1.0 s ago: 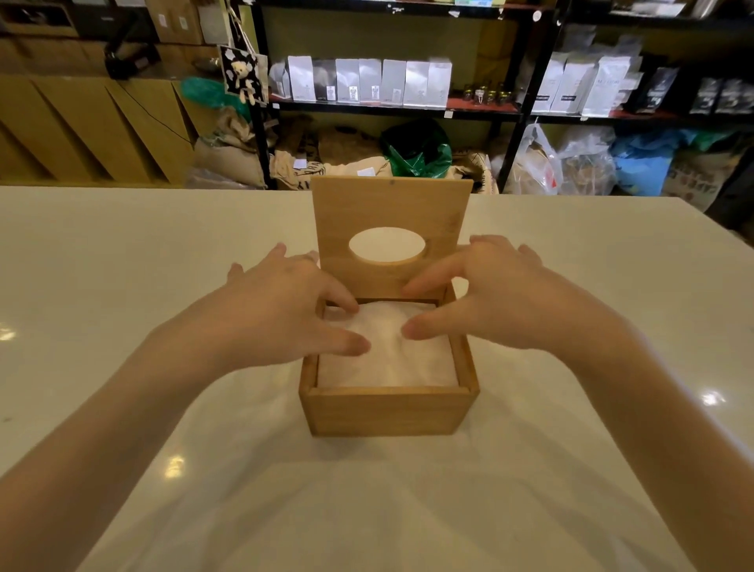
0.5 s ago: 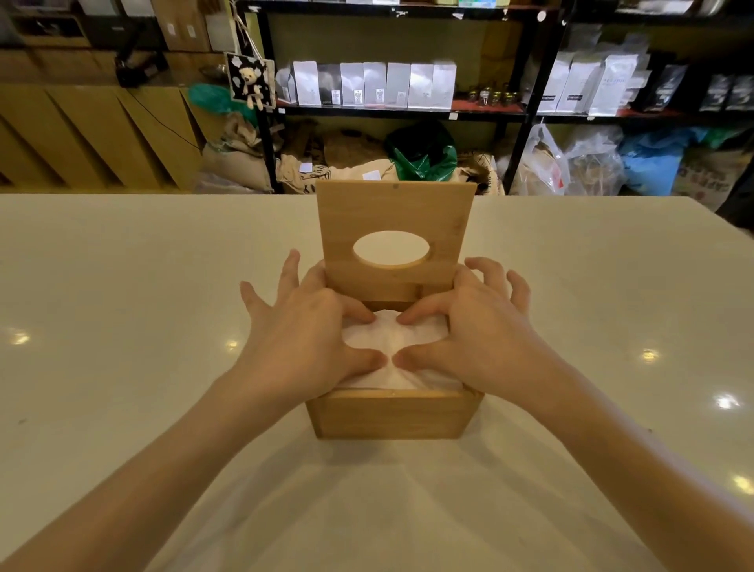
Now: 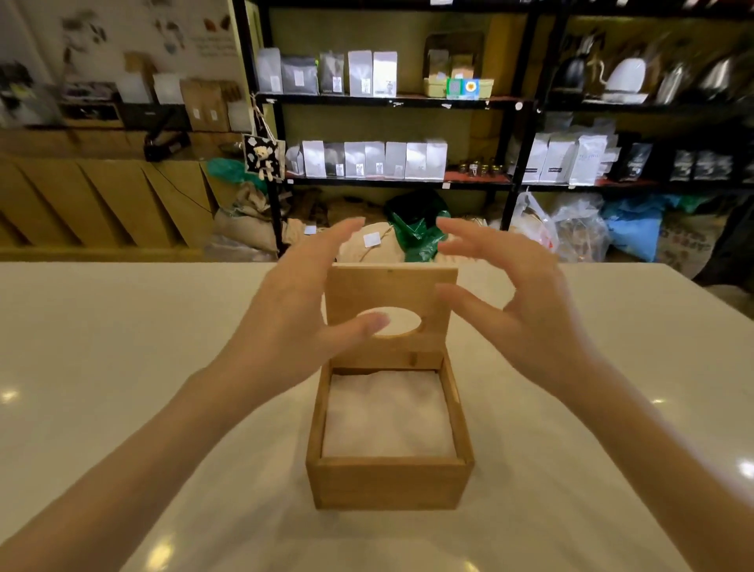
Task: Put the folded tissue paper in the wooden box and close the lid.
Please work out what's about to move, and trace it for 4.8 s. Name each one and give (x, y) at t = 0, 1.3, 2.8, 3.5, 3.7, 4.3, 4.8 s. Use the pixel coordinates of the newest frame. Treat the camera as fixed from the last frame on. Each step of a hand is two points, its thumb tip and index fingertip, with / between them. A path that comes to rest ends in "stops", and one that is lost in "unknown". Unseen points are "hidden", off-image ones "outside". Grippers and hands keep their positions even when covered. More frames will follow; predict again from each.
wooden box lid with oval slot: (389, 316) (390, 388) (389, 402) stops
white tissue paper: (388, 415) (388, 415) (379, 401) (380, 400) (390, 397) (387, 378) (385, 372)
left hand: (395, 314)/(370, 206) (364, 425)/(371, 397) (374, 424)/(371, 343) (372, 429)/(366, 343) (370, 426)/(365, 343) (376, 433)/(362, 335) (385, 442)/(368, 343)
right hand: (432, 283)/(434, 215) (435, 424)/(415, 398) (361, 402)/(353, 404) (369, 395)/(372, 411) (364, 374)/(365, 383) (374, 334)/(369, 346) (374, 323)/(366, 333)

